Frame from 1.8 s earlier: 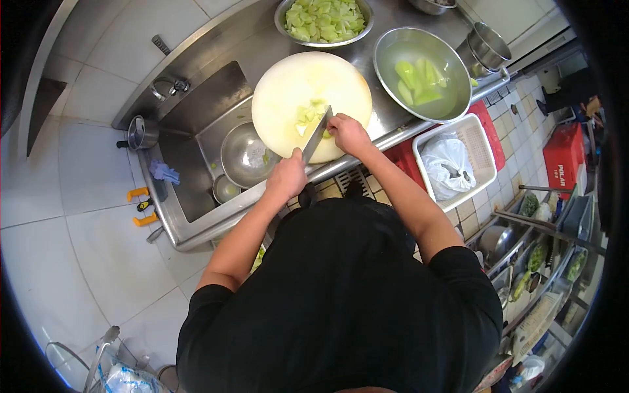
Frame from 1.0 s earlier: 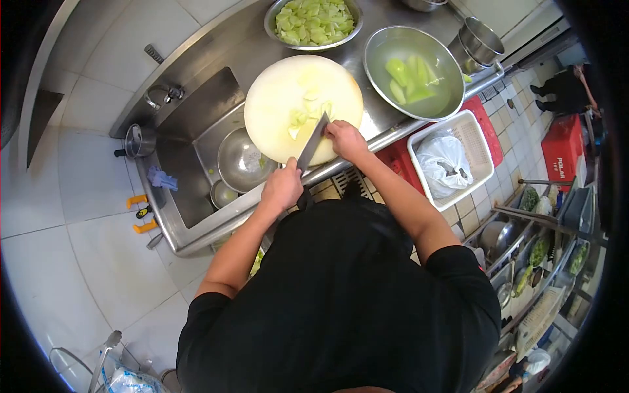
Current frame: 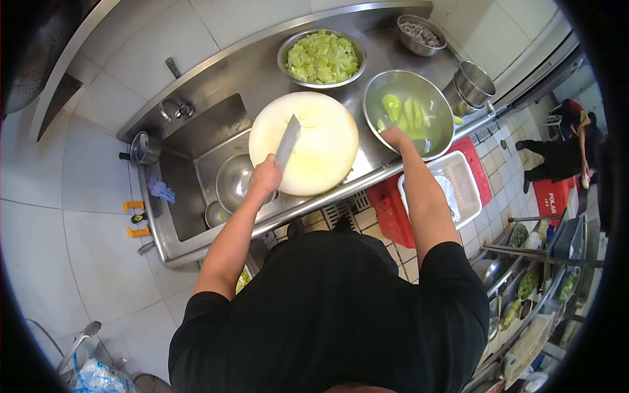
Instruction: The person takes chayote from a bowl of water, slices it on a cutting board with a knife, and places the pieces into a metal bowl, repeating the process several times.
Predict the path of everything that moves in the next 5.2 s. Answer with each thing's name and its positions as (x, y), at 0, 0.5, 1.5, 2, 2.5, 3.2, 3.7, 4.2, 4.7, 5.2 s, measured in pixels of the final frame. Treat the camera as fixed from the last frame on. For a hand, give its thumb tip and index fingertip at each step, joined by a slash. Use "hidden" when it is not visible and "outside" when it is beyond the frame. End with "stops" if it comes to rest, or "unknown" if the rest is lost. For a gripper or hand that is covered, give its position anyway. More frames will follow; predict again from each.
steel cleaver knife: (286, 145) (294, 163) (290, 164) (294, 165) (297, 164) (300, 165) (304, 168) (307, 175) (309, 176) (313, 178)
green chayote wedge: (381, 126) (379, 112) (304, 163) (306, 164) (309, 165) (312, 166) (316, 168) (319, 170) (322, 170) (325, 171)
left hand: (278, 164)/(274, 164) (282, 177)/(279, 176) (271, 190)/(272, 184) (275, 194)/(275, 187) (283, 189)/(279, 186) (283, 193)/(281, 190) (287, 198)/(283, 194) (290, 199)/(286, 196) (293, 202)/(288, 199) (297, 202)/(292, 200)
right hand: (379, 136)/(386, 136) (387, 114)/(386, 115) (310, 171)/(307, 161) (313, 169)/(309, 161) (313, 170)/(311, 162) (317, 170)/(315, 165) (320, 170)/(319, 166) (324, 172)/(323, 169) (328, 173)/(326, 171) (330, 173)/(329, 171)

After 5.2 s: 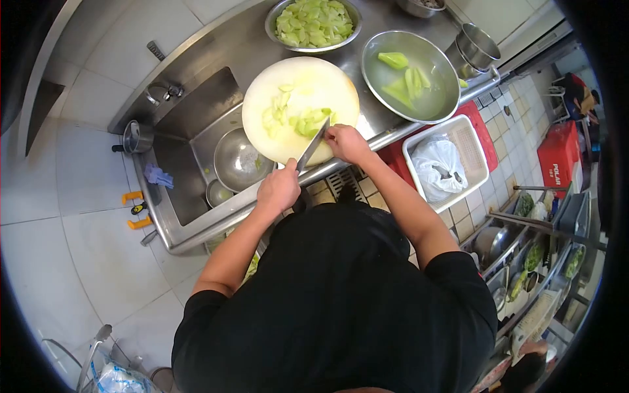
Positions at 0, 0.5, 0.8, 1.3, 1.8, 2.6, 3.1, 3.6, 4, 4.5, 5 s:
steel cleaver knife: (313, 146) (315, 148) (313, 150) (332, 132) (287, 119) (292, 116) (328, 128) (283, 111) (286, 128) (286, 134) (287, 138)
green chayote wedge: hidden hidden hidden hidden hidden hidden (395, 68) (314, 125) (306, 134) stops
pile of chayote slices: (292, 117) (292, 117) (292, 117) (292, 117) (276, 113) (281, 113) (275, 109) stops
left hand: (297, 174)/(291, 172) (301, 177)/(294, 174) (298, 173)/(291, 170) (315, 149)/(309, 147) (277, 141)/(272, 139) (278, 150)/(277, 144) (311, 150)/(306, 149) (274, 133)/(270, 129) (274, 157)/(269, 152) (270, 168)/(269, 158) (270, 169)/(269, 162)
right hand: (331, 141)/(330, 139) (332, 144)/(332, 141) (332, 144)/(330, 141) (401, 103)/(400, 92) (411, 93)/(413, 96) (383, 80)/(401, 72) (392, 76)/(398, 76) (327, 128)/(322, 117) (313, 139)/(306, 129) (308, 139)/(302, 128) (308, 140)/(304, 128)

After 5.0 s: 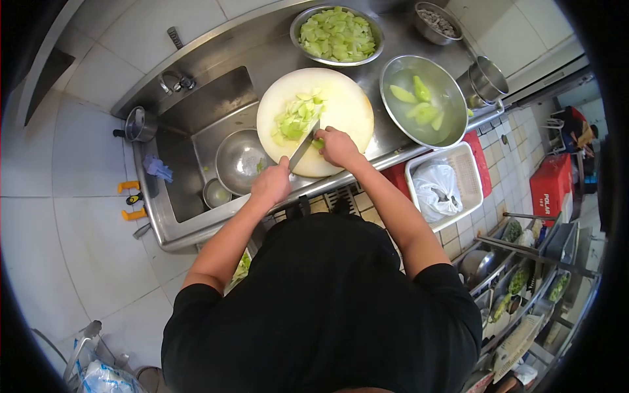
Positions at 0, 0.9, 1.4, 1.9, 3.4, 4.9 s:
steel cleaver knife: (304, 147) (312, 150) (315, 151) (320, 152) (326, 161) (314, 160)
green chayote wedge: (317, 143) (323, 149) (325, 151) (330, 154) (338, 159) (327, 154)
left hand: (284, 177)/(283, 169) (292, 176)/(289, 172) (294, 178)/(291, 173) (298, 181)/(294, 178) (303, 184)/(298, 182) (295, 182)/(290, 180)
right hand: (322, 152)/(319, 140) (332, 152)/(326, 146) (336, 156)/(330, 148) (340, 158)/(334, 150) (344, 164)/(343, 156) (330, 158)/(331, 157)

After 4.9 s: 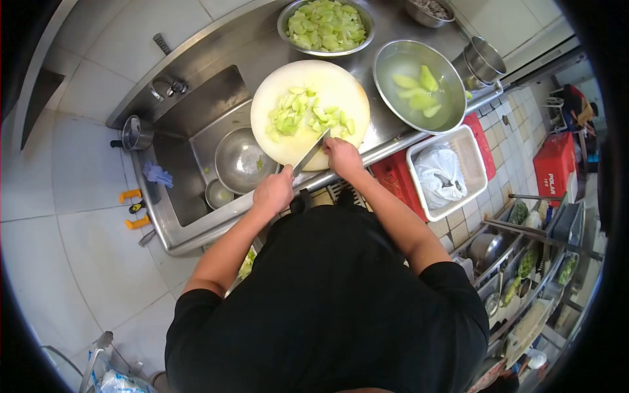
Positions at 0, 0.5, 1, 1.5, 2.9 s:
steel cleaver knife: (311, 154) (311, 157) (287, 144) (248, 149) (239, 145)
left hand: (292, 178)/(287, 176) (292, 182)/(287, 179) (269, 171)/(261, 159) (225, 182)/(212, 174) (231, 162)/(232, 169)
right hand: (328, 151)/(328, 149) (330, 153)/(330, 151) (341, 133)/(350, 119) (308, 134)/(309, 127) (282, 183)/(286, 178)

